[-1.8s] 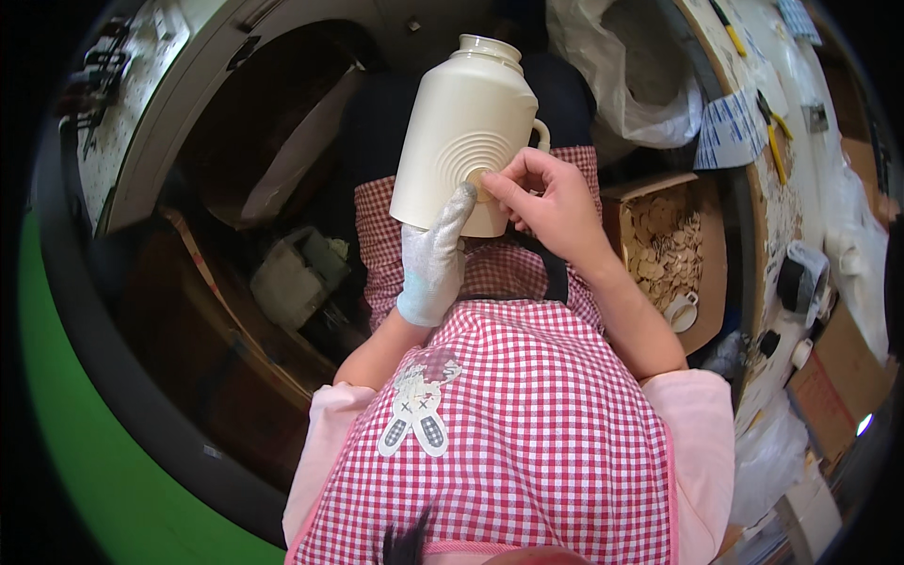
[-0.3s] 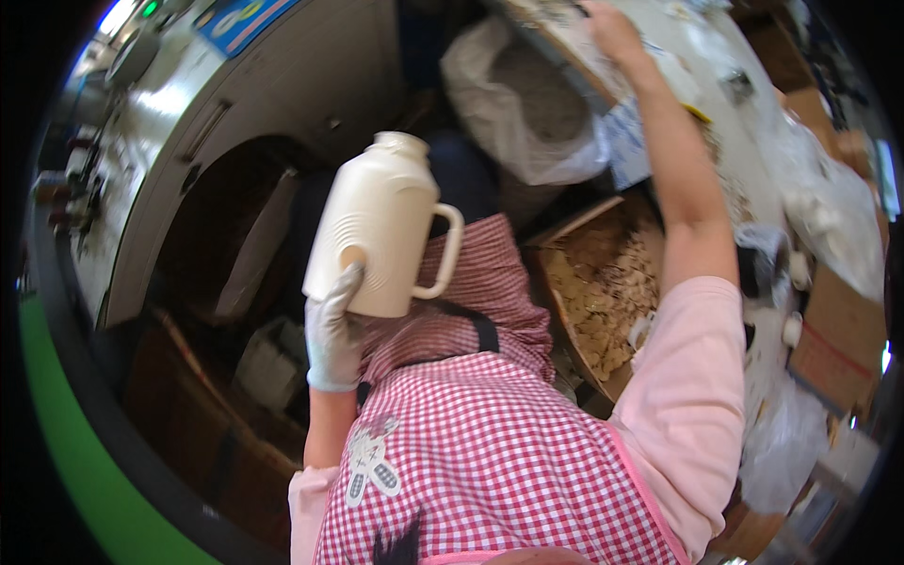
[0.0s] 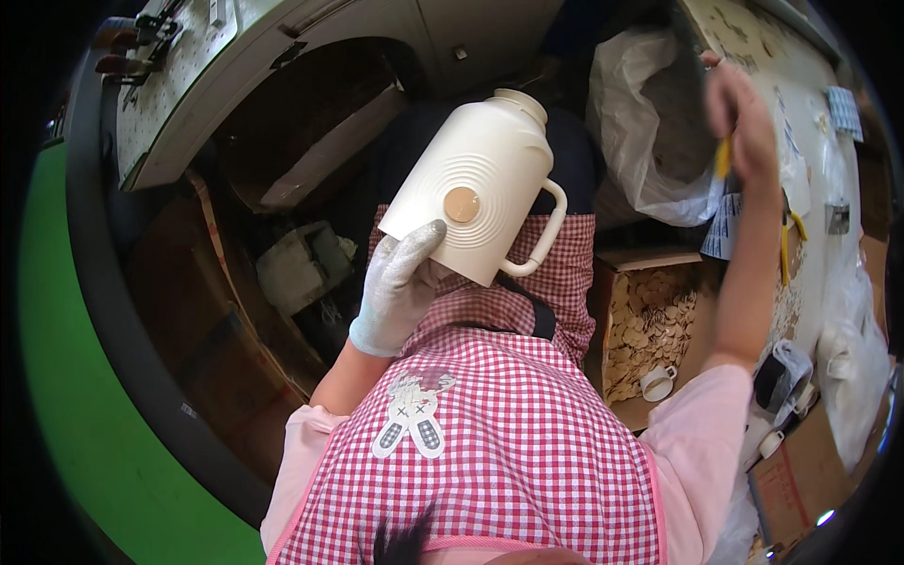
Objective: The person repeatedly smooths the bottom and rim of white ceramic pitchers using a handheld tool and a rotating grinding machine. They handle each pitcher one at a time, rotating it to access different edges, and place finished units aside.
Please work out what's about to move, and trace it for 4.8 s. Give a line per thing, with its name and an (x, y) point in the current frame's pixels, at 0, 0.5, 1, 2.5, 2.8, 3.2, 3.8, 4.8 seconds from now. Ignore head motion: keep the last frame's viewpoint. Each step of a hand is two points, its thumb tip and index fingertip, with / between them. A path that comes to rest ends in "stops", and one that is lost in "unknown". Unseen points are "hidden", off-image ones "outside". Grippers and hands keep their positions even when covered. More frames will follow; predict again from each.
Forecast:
cream pitcher with round tan badge: (473, 186) (466, 181) (470, 171) (190, 183) hidden hidden hidden hidden
plain cream pitcher: hidden hidden hidden hidden (219, 324) (219, 324) (219, 324) (237, 320)
yellow-handled trimming knife: (722, 141) (684, 212) (603, 322) (768, 110) (770, 140) stops
left hand: (434, 220)/(448, 191) (452, 221)/(466, 198) (487, 210)/(492, 198) (253, 206)/(239, 168) unknown
right hand: (722, 74)/(699, 65) (527, 244)/(492, 199) (531, 238)/(506, 190) (741, 81)/(747, 84) (737, 75)/(746, 69) (651, 110)/(649, 101) (625, 157)/(619, 145) (586, 188)/(578, 176)

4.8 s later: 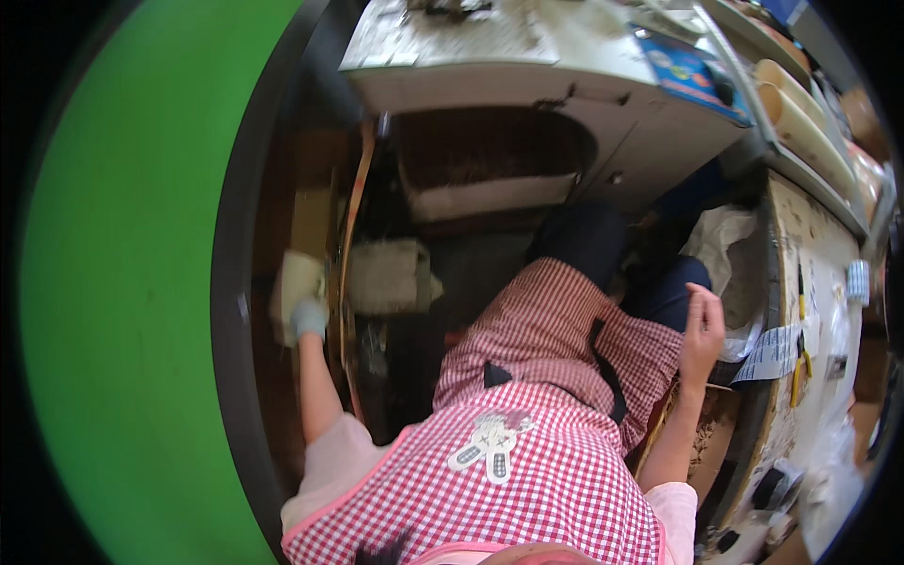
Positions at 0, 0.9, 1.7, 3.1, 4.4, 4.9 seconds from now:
plain cream pitcher: (298, 290) (707, 317) (605, 250) (553, 286) (580, 215) (671, 229)
yellow-handled trimming knife: (801, 294) (801, 294) (799, 274) (592, 364) (805, 315) (805, 315)
cream plastic sprue piece: hidden (646, 261) (543, 271) (562, 371) hidden hidden
left hand: (321, 294)/(312, 298) (649, 296)/(661, 245) (557, 289)/(555, 256) (556, 356)/(557, 340) (531, 212)/(505, 210) (613, 307)/(601, 187)
right hand: (699, 295)/(692, 288) (675, 277)/(647, 257) (799, 265)/(793, 263) (562, 340)/(573, 373) (719, 300)/(718, 304) (691, 305)/(693, 297)

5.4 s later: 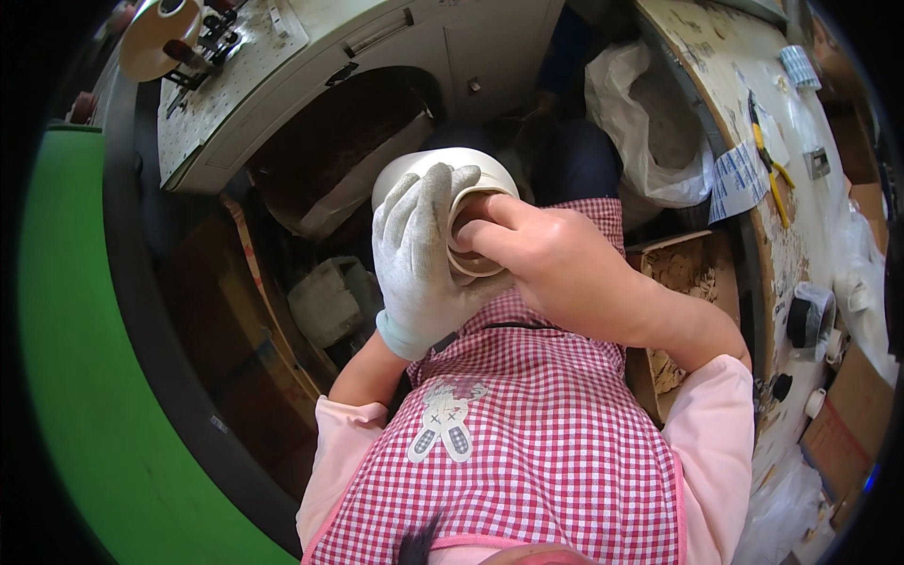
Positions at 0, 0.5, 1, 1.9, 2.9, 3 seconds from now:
cream pitcher with round tan badge: (160, 38) (160, 38) (160, 38) hidden outside outside
plain cream pitcher: (441, 205) (449, 204) (497, 165) (534, 211) (554, 212) (553, 212)
left hand: (510, 264)/(443, 165) (527, 271)/(477, 171) (410, 179)/(445, 157) (480, 253)/(509, 215) (494, 251)/(518, 225) (493, 251)/(518, 225)
right hand: (495, 260)/(466, 233) (516, 280)/(506, 252) (607, 88)/(602, 89) unknown

